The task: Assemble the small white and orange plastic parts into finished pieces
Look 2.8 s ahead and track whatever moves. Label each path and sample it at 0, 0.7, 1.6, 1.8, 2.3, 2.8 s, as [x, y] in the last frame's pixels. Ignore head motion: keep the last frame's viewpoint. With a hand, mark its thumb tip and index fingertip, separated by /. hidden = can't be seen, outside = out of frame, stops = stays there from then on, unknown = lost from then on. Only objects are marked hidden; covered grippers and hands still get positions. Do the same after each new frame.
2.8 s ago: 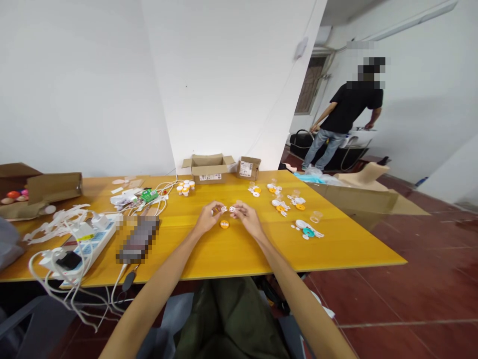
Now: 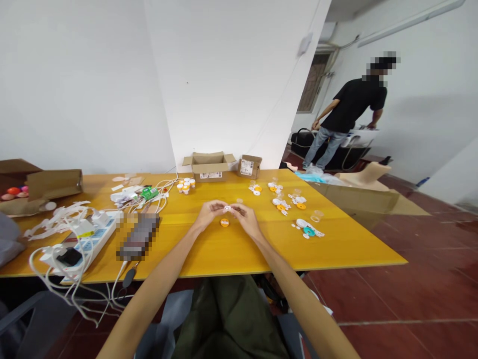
small white plastic body piece: [226, 208] [225, 209] [227, 207] [228, 208] [218, 201] [220, 201]
left hand: [229, 211]/[227, 207] [229, 212]/[227, 208] [230, 210]/[229, 206] [232, 211]/[230, 205] [223, 202]/[222, 200] [223, 202]/[223, 201]
right hand: [229, 210]/[226, 210] [229, 209]/[227, 212] [229, 208]/[228, 210] [230, 208]/[228, 209] [240, 207]/[234, 205] [233, 213]/[229, 213]

